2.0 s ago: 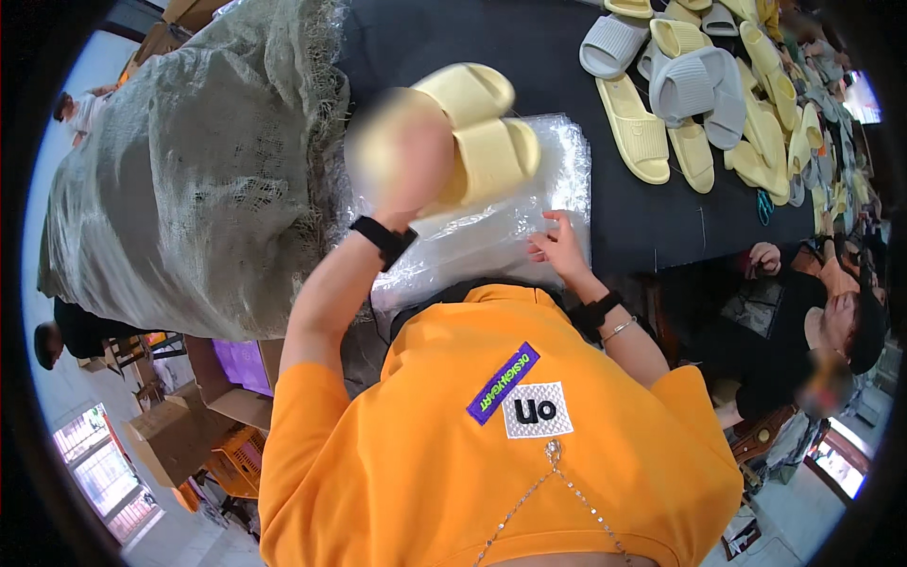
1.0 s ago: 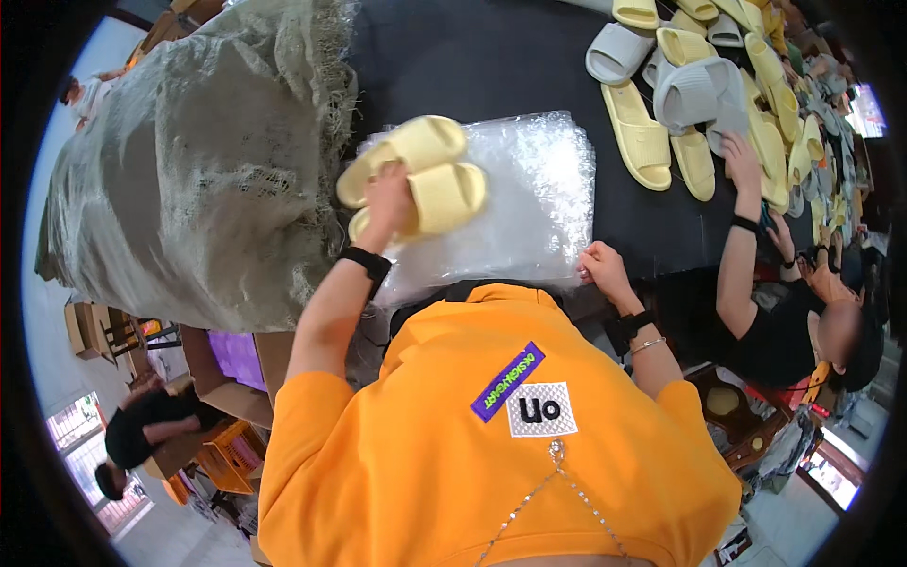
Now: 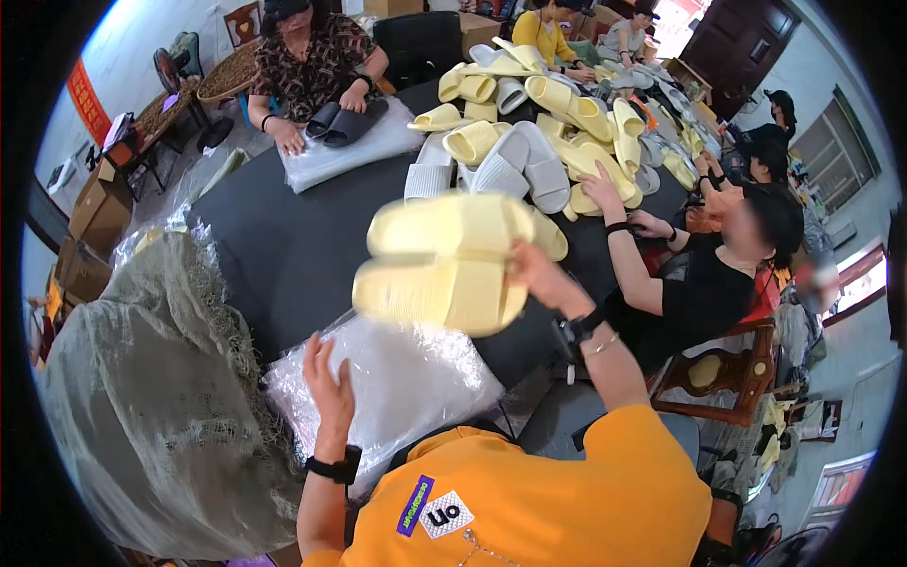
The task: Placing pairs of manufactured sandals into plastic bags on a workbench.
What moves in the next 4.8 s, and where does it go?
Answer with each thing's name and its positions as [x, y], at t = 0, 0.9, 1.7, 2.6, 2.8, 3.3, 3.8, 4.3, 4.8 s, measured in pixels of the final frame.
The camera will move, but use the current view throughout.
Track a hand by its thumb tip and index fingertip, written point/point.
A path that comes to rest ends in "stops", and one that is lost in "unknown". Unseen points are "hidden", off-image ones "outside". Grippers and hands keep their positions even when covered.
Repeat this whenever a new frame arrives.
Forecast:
pair of light gray sandals: hidden hidden [189, 365] [189, 362] [174, 359] [354, 297] [399, 325] [397, 356] [395, 359]
clear plastic bag: hidden hidden [191, 360] [187, 354] [171, 351] [354, 296] [396, 325] [397, 356] [398, 353]
large green woven sack: [163, 404] [156, 440] [164, 448] [166, 471] [160, 488] [160, 488] [181, 471] [167, 419] [167, 419]
left hand: [341, 363]/[331, 341] [203, 416]/[198, 407] [181, 447]/[167, 435] [152, 375]/[139, 366] [136, 375]/[121, 373] [294, 372]/[285, 363] [261, 426]/[253, 418] [325, 399]/[329, 390] [359, 395]/[346, 361]
right hand: [500, 278]/[493, 251] [445, 405]/[425, 385] [440, 399]/[422, 383] [436, 381]/[421, 365] [429, 376]/[414, 359] [443, 303]/[425, 294] [463, 303]/[459, 304] [463, 324]/[458, 310] [462, 317]/[456, 320]

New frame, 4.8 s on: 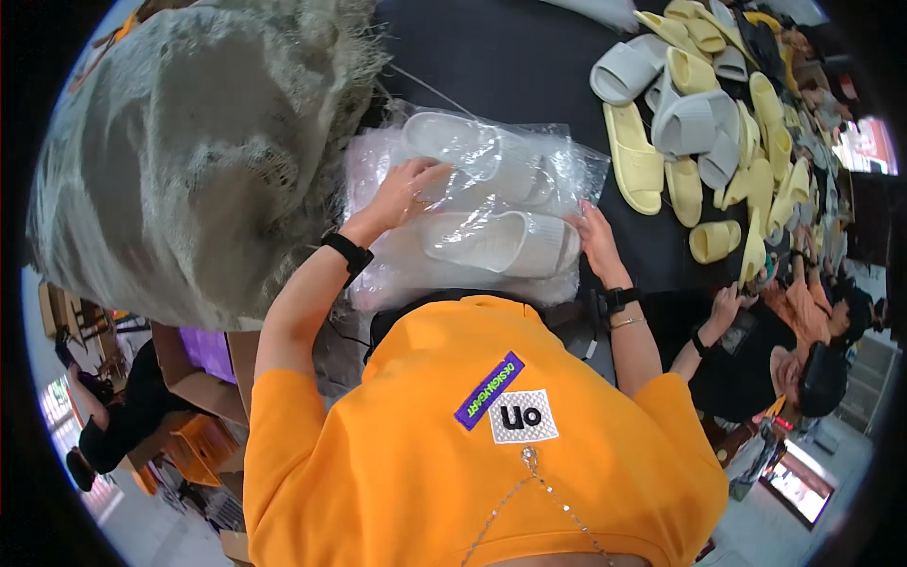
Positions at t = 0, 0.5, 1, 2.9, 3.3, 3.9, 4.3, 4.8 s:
pair of light gray sandals: [489, 198] [486, 206] [434, 202] [446, 151] [425, 202] [462, 183] [625, 158] hidden
stack of clear plastic bags: [461, 227] [461, 227] [461, 227] [461, 227] [461, 227] [461, 227] [461, 227] [461, 207]
left hand: [441, 213]/[453, 171] [495, 227]/[506, 194] [435, 214]/[442, 200] [449, 157]/[454, 145] [421, 208]/[434, 193] [457, 195]/[475, 179] [450, 173]/[458, 161] [437, 196]/[441, 173]
right hand: [587, 208]/[575, 206] [564, 218]/[572, 194] [602, 230]/[595, 233] [538, 285]/[535, 284] [541, 285]/[540, 281] [551, 238]/[560, 197] [677, 209]/[681, 187] [576, 160]/[576, 150]

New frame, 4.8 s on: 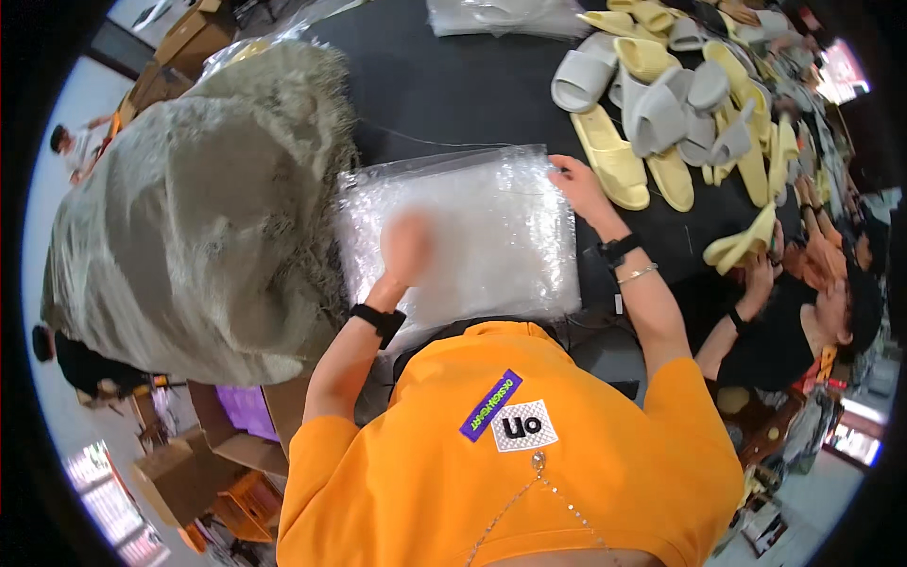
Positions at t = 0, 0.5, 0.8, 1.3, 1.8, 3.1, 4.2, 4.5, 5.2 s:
large green woven sack: [198, 220] [198, 220] [198, 220] [198, 220] [198, 220] [198, 220] [201, 229] [183, 223] [210, 241]
thin pale string: [432, 142] [447, 137] [460, 120] [396, 130] stops
right hand: [549, 173]/[549, 164] [545, 133]/[543, 140] [626, 59]/[618, 60] [533, 234]/[550, 186] [539, 264]/[566, 222] [502, 238]/[498, 219] [477, 226]/[473, 198] stops

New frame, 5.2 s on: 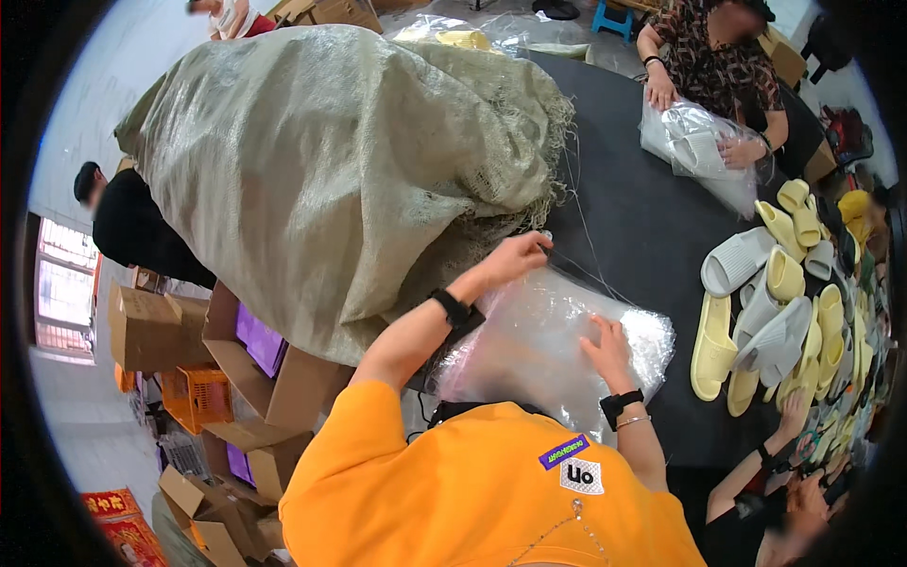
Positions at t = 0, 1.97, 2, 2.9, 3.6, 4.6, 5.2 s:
pair of light gray sandals: hidden [503, 246] [515, 248] [584, 351] [562, 356] [551, 352] [540, 348]
clear plastic bag: hidden [531, 228] [547, 229] [579, 355] [561, 352] stops
left hand: [542, 256]/[543, 241] [459, 240]/[455, 214] [462, 237]/[456, 211] [390, 304]/[388, 251] [504, 344]/[502, 333] [542, 359]/[561, 345] [536, 354]/[551, 339]
right hand: [584, 342]/[596, 320] [583, 346]/[595, 315] [579, 347]/[592, 312] [648, 372]/[674, 357] [637, 365]/[651, 359] [668, 370]/[654, 374] [646, 340]/[638, 343]

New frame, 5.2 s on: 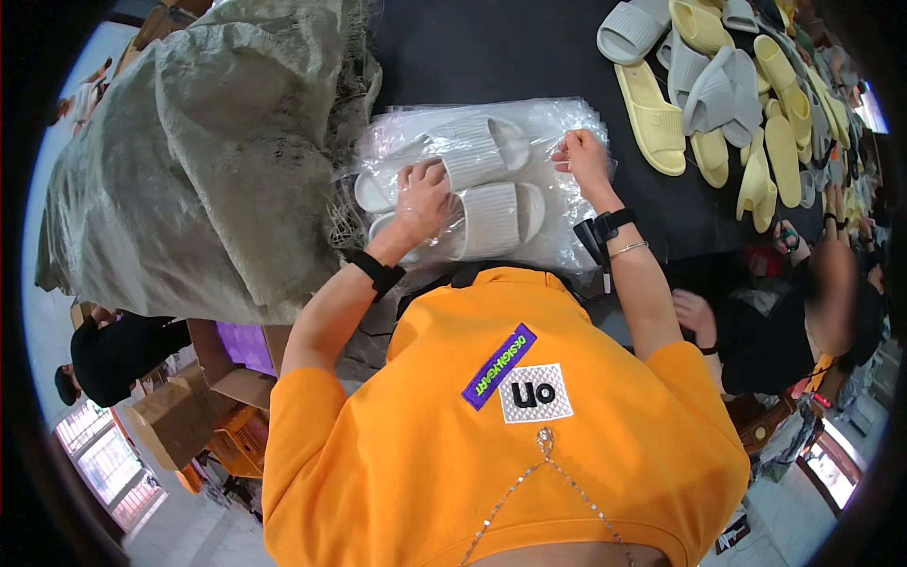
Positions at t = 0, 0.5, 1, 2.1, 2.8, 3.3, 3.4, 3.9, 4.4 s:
pair of light gray sandals: [451, 189] [402, 183] [305, 118] [388, 151] [410, 99] [465, 188] [426, 169] [454, 202] [421, 200]
clear plastic bag: [479, 184] [502, 185] [492, 190] hidden hidden hidden hidden hidden hidden
left hand: [452, 197]/[458, 173] [394, 195]/[403, 172] [267, 138]/[258, 112] [374, 157]/[372, 137] [409, 100]/[411, 83] [461, 189]/[471, 169] [417, 177]/[420, 158] [444, 205]/[459, 184] [414, 209]/[416, 185]
right hand: [568, 133]/[562, 140] [625, 129]/[625, 134] [603, 175]/[618, 146] [565, 226]/[562, 210] [564, 237]/[568, 214] [527, 251]/[540, 193] [528, 253]/[538, 195] [528, 258]/[536, 201] [534, 277]/[533, 236]

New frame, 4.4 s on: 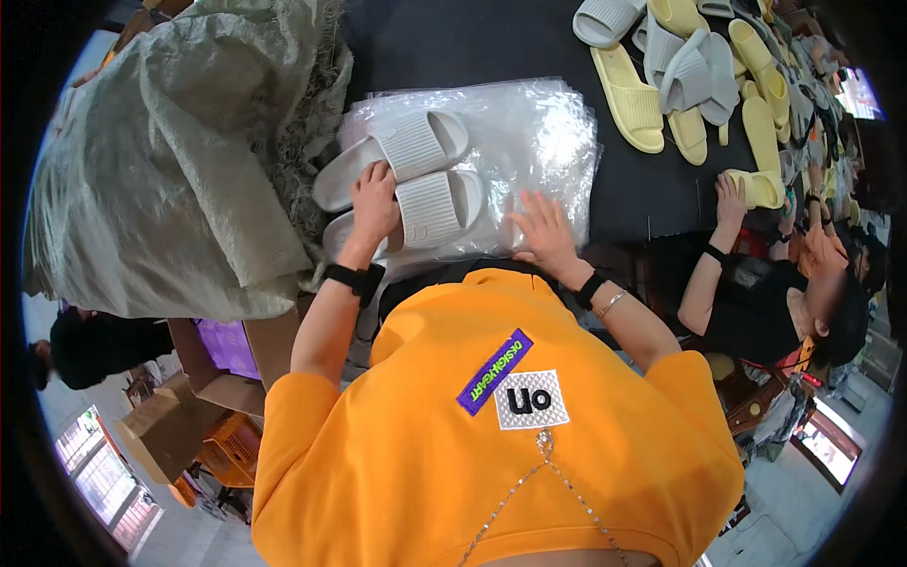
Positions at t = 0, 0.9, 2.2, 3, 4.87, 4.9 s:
pair of light gray sandals: [401, 184] [453, 132] hidden hidden hidden hidden
large green woven sack: [187, 163] [187, 163] [184, 175] [180, 164] [156, 163] [160, 163]
bagged pair of gray sandals: hidden hidden hidden [239, 191] [290, 48] [291, 50]
left hand: [394, 193]/[396, 169] [428, 162]/[438, 126] [250, 179]/[246, 175] [176, 199]/[153, 196] [259, 104]/[246, 75] [252, 108]/[241, 80]
right hand: [518, 257]/[514, 216] [515, 149]/[505, 104] [512, 193]/[501, 172] [507, 207]/[497, 183] [506, 215]/[497, 193] [506, 216]/[498, 194]

